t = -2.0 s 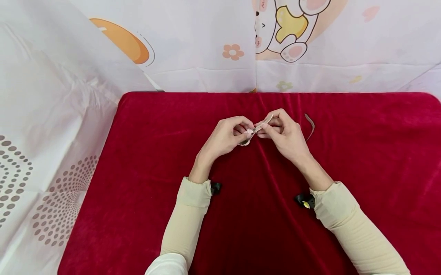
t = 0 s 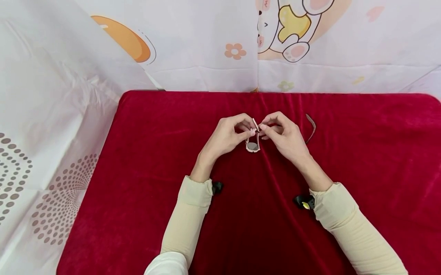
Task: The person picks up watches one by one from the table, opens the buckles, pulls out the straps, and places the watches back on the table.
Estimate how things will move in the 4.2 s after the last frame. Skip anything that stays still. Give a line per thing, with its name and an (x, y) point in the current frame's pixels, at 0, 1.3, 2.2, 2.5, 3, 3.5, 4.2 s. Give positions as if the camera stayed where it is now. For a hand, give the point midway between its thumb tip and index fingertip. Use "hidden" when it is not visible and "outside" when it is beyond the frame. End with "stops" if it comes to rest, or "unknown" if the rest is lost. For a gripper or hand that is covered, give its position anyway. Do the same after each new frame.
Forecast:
pale pink strap wristwatch: (253, 144) (253, 146) (251, 146) (249, 148) (245, 147) (243, 149) (240, 148)
left hand: (254, 131) (253, 129) (247, 125) (244, 124) (237, 125) (234, 124) (230, 125)
right hand: (262, 124) (257, 133) (260, 133) (260, 132) (261, 131) (261, 124) (258, 120)

